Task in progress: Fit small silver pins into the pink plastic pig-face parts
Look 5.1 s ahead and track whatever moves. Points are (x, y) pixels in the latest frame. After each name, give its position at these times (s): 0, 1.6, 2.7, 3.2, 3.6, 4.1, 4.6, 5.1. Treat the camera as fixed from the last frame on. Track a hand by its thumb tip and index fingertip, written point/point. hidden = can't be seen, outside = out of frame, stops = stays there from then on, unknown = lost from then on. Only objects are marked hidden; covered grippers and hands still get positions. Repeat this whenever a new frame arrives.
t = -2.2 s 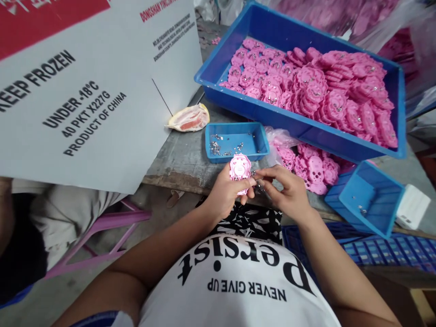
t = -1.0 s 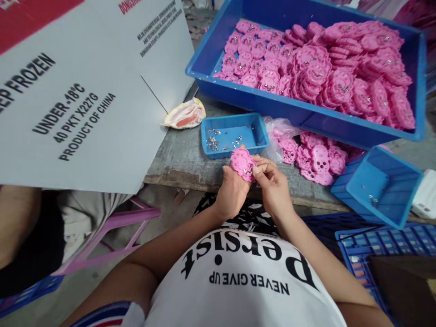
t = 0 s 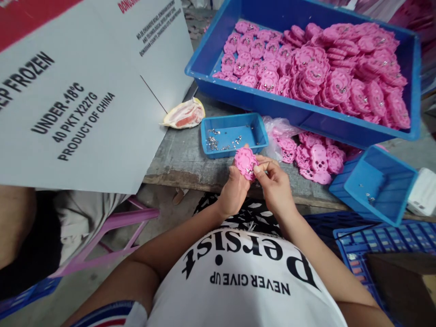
pink plastic pig-face part: (246, 163) (248, 148) (261, 69) hidden hidden hidden hidden hidden
pink plastic pig-face part: hidden hidden hidden hidden hidden (297, 164) (236, 196) (210, 178)
left hand: (233, 161)/(250, 143) (236, 149)/(248, 142) (230, 170)/(236, 160) (231, 168)/(235, 159) (236, 169)/(237, 163) (258, 173)/(257, 165) (245, 194)/(242, 190) (218, 175)/(218, 175)
right hand: (254, 166)/(256, 175) (245, 163)/(255, 133) (248, 60)/(269, 53) (299, 93)/(311, 103) (309, 156)/(322, 154) (307, 162)/(291, 153) (256, 188)/(254, 185) (243, 162)/(243, 166)

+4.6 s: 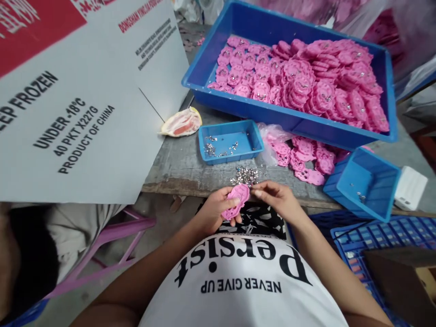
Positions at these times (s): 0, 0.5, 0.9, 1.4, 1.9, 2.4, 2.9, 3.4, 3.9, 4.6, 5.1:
pink plastic pig-face part: (236, 201) (209, 185) (208, 182) (230, 174) (236, 169) (233, 169) (236, 169) (240, 173) (242, 175) (246, 180) (246, 181)
left hand: (244, 199)/(241, 194) (217, 181)/(217, 182) (216, 177)/(216, 177) (239, 172)/(237, 172) (244, 179)/(237, 168) (243, 176)/(236, 168) (243, 175)/(237, 171) (238, 164)/(246, 167) (238, 166)/(247, 176) (241, 168)/(249, 185) (244, 170)/(249, 183)
right hand: (254, 192)/(252, 189) (240, 168)/(240, 171) (242, 167)/(242, 170) (249, 169)/(250, 171) (249, 177)/(246, 179) (249, 177)/(250, 182) (248, 179)/(251, 182) (253, 176)/(255, 183) (255, 176)/(257, 181) (250, 182)/(252, 187) (249, 181)/(252, 185)

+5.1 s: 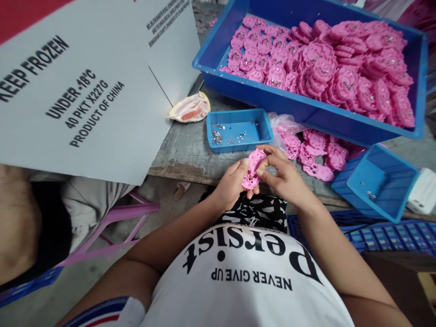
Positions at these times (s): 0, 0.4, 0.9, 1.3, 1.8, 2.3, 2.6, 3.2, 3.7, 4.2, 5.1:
pink plastic pig-face part: (253, 169) (252, 168) (233, 157) (225, 160) (216, 160) (216, 159) (216, 159) (214, 158) (219, 152) (230, 151) (240, 148)
left hand: (252, 157)/(256, 171) (249, 155)/(262, 164) (243, 161)/(238, 157) (231, 159)/(230, 158) (222, 159)/(222, 158) (223, 158)/(223, 157) (223, 158)/(223, 156) (220, 156)/(221, 155) (227, 151)/(226, 149) (247, 156)/(237, 152) (238, 144)/(248, 144)
right hand: (256, 170)/(259, 174) (267, 167)/(266, 162) (274, 174)/(272, 173) (256, 136)/(253, 135) (239, 136)/(237, 135) (246, 130)/(243, 133) (246, 136)/(243, 136) (243, 134)/(241, 135) (239, 134)/(245, 134) (243, 160)/(248, 160) (259, 156)/(265, 158)

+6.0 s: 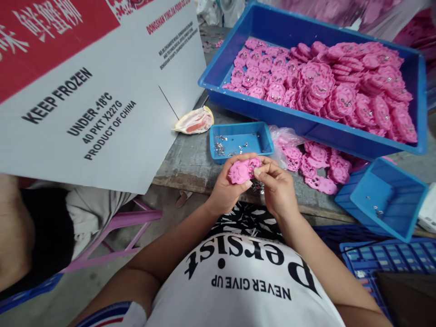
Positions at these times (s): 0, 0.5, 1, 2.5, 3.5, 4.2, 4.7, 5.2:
pink plastic pig-face part: (244, 171) (244, 171) (241, 167) (235, 175) stops
left hand: (257, 183)/(247, 160) (256, 182)/(246, 162) (252, 177)/(241, 148) (241, 182)/(241, 170) (239, 177)/(238, 172) (232, 164)/(240, 169) (224, 159)/(241, 169) (223, 158)/(239, 169)
right hand: (252, 171)/(257, 175) (252, 172)/(257, 176) (255, 170)/(260, 170) (275, 178)/(273, 177) (274, 175)/(271, 176) (269, 173)/(265, 174) (273, 175)/(268, 174) (287, 186)/(284, 185)

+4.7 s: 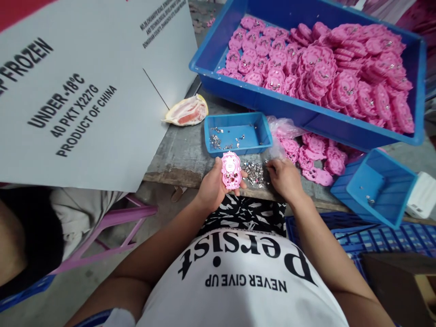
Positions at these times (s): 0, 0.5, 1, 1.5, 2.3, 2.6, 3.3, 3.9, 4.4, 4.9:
pink plastic pig-face part: (231, 171) (229, 169) (219, 170) (206, 171) (214, 160) (223, 166) (228, 161) (232, 162) stops
left hand: (221, 153)/(239, 163) (220, 152)/(237, 163) (211, 154)/(227, 165) (197, 157)/(215, 164) (232, 166)/(222, 156) (241, 173)/(231, 164) (244, 173)/(234, 161) (234, 156)/(240, 150) (244, 168)/(237, 138) (243, 167)/(237, 139)
right hand: (271, 168)/(265, 167) (285, 179)/(282, 178) (254, 150)/(250, 148) (222, 139)/(218, 142) (227, 165)/(231, 170) (238, 175)/(234, 175) (241, 172)/(246, 177) (248, 166)/(254, 172) (246, 164)/(250, 171) (244, 164)/(250, 172)

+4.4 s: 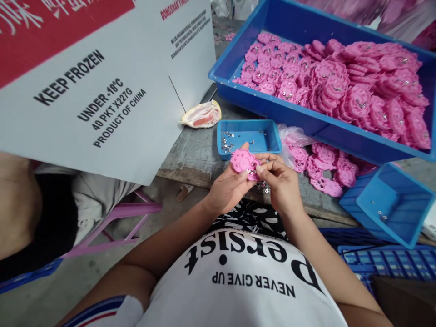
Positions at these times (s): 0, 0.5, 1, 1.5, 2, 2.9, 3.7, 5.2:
pink plastic pig-face part: (245, 163) (244, 163) (232, 164) (217, 165) (215, 162) (217, 162) (219, 158) (221, 163)
left hand: (254, 169)/(249, 142) (253, 169)/(248, 143) (236, 166)/(236, 146) (225, 171)/(223, 156) (225, 167)/(222, 153) (228, 165)/(224, 153) (230, 161)/(226, 149) (234, 159)/(228, 159)
right hand: (255, 166)/(258, 174) (253, 167)/(258, 175) (256, 146)/(260, 149) (236, 135)/(235, 136) (244, 139)/(241, 141) (249, 143)/(248, 143) (241, 151)/(246, 152) (258, 134)/(253, 136)

